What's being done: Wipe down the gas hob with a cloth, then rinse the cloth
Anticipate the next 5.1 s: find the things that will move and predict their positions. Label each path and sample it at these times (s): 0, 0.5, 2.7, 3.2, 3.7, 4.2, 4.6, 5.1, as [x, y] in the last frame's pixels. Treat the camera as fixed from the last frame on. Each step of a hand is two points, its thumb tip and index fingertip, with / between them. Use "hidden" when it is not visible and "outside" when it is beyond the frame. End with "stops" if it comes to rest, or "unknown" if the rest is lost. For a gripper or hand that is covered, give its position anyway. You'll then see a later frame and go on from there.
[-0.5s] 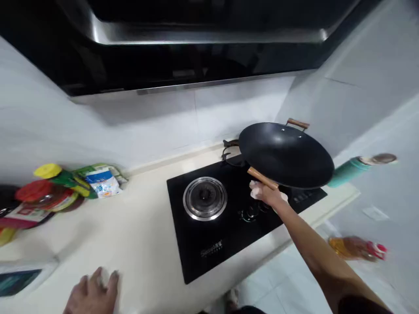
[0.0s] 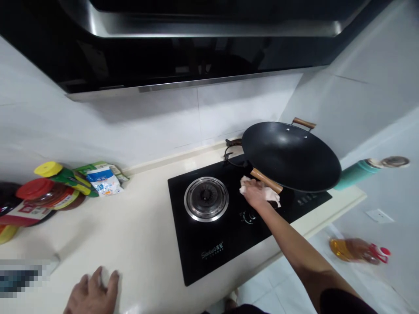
pale pink patterned cloth: [262, 192] [242, 202] [285, 218] [229, 258] [156, 310] [206, 255] [209, 252] [206, 256]
left hand: [113, 270]/[100, 268] [114, 274]/[101, 269] [116, 274]/[101, 265] [115, 274]/[106, 269] [113, 278]/[105, 271] [115, 279]/[107, 270] [226, 281]/[220, 243] [218, 280]/[221, 261]
right hand: [245, 189]/[243, 181] [225, 216]/[222, 202] [280, 223]/[279, 211] [222, 278]/[226, 255] outside/[148, 297] [238, 237]/[236, 227] [249, 236]/[251, 225] [250, 238]/[251, 227]

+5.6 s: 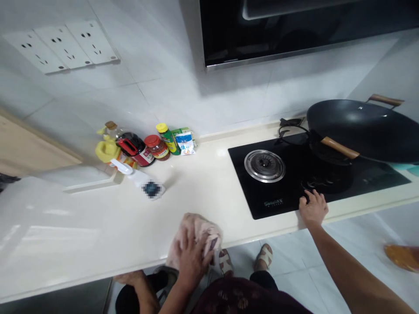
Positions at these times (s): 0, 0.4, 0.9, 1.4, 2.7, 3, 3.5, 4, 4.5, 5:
pale pink patterned cloth: [196, 241] [162, 250] [238, 233] [239, 234] [213, 152] [219, 150] [239, 170] [273, 205] [215, 214] [205, 166]
left hand: [208, 249]/[205, 233] [172, 256]/[163, 239] [250, 259]/[256, 240] [245, 258]/[251, 237] [218, 146]/[213, 144] [227, 144]/[222, 142] [249, 173]/[247, 166] [284, 219]/[287, 207] [220, 222]/[222, 207] [209, 163]/[204, 156]

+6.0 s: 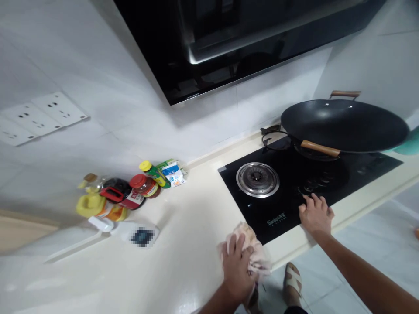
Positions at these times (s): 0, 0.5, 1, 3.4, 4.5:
pale pink patterned cloth: [245, 251] [191, 265] [198, 199] [280, 180] [240, 205]
left hand: [260, 270]/[252, 248] [189, 264]/[185, 245] [202, 196]/[194, 190] [196, 235]/[188, 229] [197, 233]/[188, 229]
right hand: [304, 204]/[304, 197] [304, 205]/[305, 197] [304, 203]/[305, 196] [270, 178]/[275, 166] [232, 214]/[233, 198]

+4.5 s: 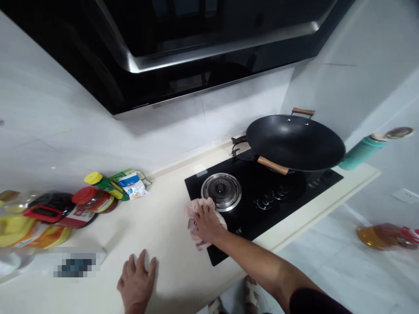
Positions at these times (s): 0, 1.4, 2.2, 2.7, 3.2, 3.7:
pale pink patterned cloth: [204, 221] [252, 189] [200, 182] [208, 229] [230, 262] [249, 187]
right hand: [191, 233]/[195, 215] [244, 186]/[248, 180] [193, 184]/[193, 178] [201, 239]/[198, 224] [232, 248]/[224, 233] [256, 177]/[262, 168]

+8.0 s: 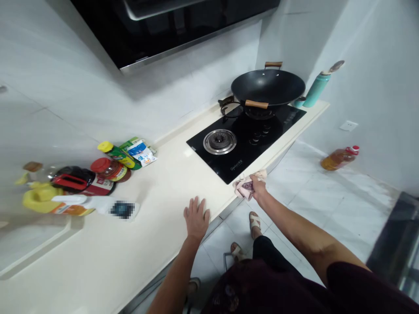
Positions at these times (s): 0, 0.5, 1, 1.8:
pale pink patterned cloth: [249, 185] hidden hidden [236, 179]
left hand: [205, 211]/[204, 201] [202, 208]/[203, 202] [206, 209]/[203, 201] [244, 195]/[241, 181]

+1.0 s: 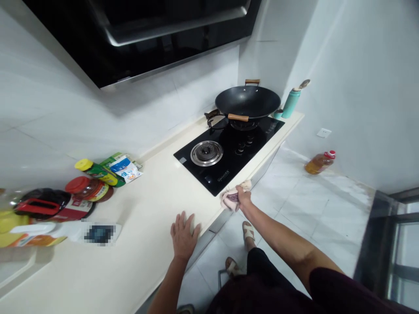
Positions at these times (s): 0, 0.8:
left hand: [195, 225]/[192, 216] [233, 207]/[229, 193]

